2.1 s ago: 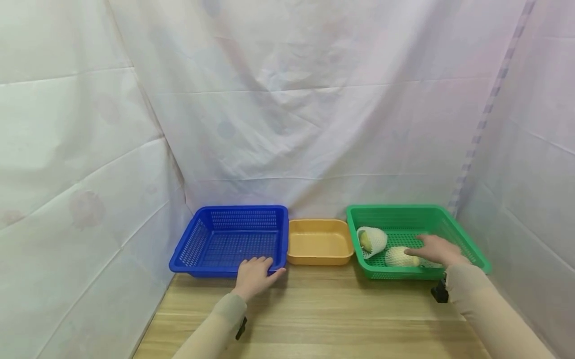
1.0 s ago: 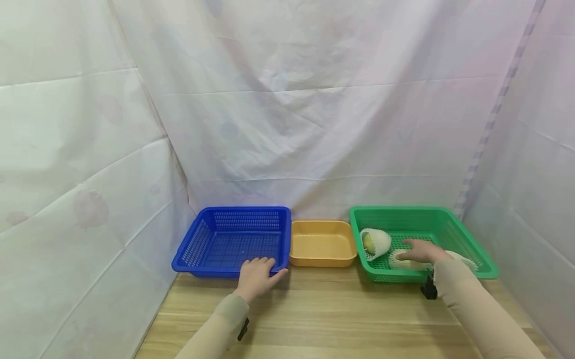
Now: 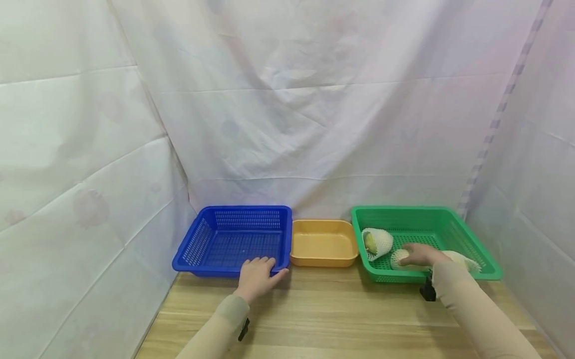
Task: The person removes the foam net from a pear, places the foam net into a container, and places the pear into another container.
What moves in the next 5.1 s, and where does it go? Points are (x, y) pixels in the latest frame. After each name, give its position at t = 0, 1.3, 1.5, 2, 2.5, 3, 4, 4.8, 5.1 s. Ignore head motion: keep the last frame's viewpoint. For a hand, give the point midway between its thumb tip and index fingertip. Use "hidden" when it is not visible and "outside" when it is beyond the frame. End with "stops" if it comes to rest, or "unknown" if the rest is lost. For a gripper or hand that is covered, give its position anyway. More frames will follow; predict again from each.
yellow pear: (406, 259) (406, 260) (405, 259) (406, 258) (406, 255) (408, 248) (407, 244) stops
white foam net: (406, 259) (405, 260) (404, 259) (405, 258) (406, 255) (408, 248) (406, 244) stops
right hand: (403, 257) (407, 261) (407, 261) (410, 258) (410, 256) (407, 250) (406, 245) stops

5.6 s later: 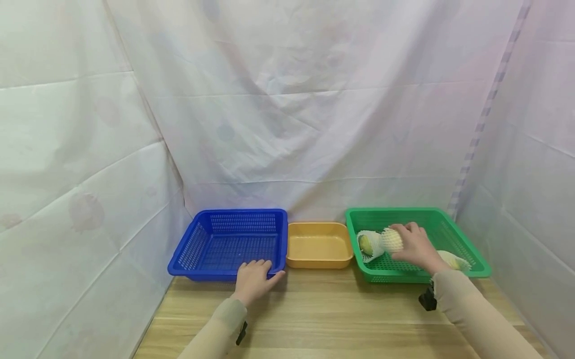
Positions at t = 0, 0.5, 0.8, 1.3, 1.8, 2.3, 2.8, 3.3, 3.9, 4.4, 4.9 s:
yellow pear: (394, 240) (387, 241) (380, 241) (376, 242) (372, 244) (368, 245) (362, 246) (357, 249) (348, 256) (343, 266) (339, 277)
white foam net: (394, 240) (387, 241) (380, 241) (376, 242) (372, 244) (368, 245) (362, 246) (357, 249) (348, 256) (343, 266) (339, 277)
right hand: (394, 241) (388, 243) (382, 242) (377, 244) (373, 245) (367, 247) (360, 249) (356, 252) (348, 259) (344, 269) (339, 280)

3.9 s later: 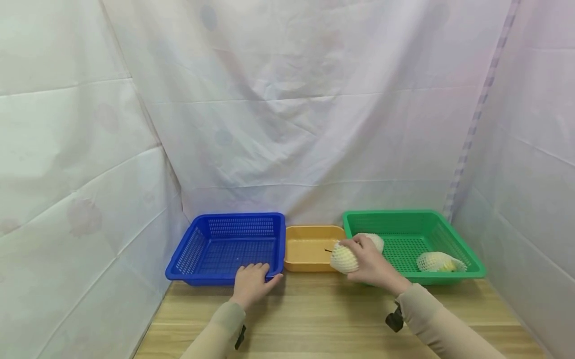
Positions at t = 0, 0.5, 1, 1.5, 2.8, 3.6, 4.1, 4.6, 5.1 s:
yellow pear: (345, 258) (340, 268) (336, 279) (330, 289) (323, 306) stops
white foam net: (345, 258) (340, 268) (336, 279) (330, 289) (323, 306) stops
left hand: (275, 276) (275, 278) (275, 278) (275, 277) (275, 275) (278, 272) (294, 275) (305, 297) (306, 304)
right hand: (345, 261) (341, 271) (336, 282) (329, 293) (322, 309) (321, 308) (322, 308) stops

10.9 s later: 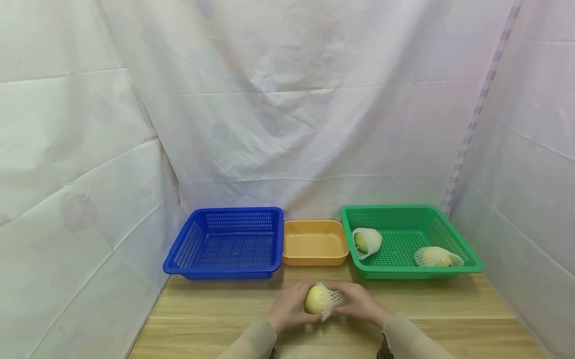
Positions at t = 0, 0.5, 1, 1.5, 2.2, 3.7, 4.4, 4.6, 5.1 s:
yellow pear: (317, 299) (314, 300) (310, 300) (307, 301) stops
white foam net: (331, 300) (330, 301) (333, 301) (334, 296) (329, 281) (321, 249) (323, 248) (319, 241) (315, 237)
left hand: (320, 304) (316, 304) (311, 303) stops
right hand: (329, 302) (331, 301) (333, 301) (336, 294) (332, 280) (323, 249) (327, 244) (324, 243) (321, 240)

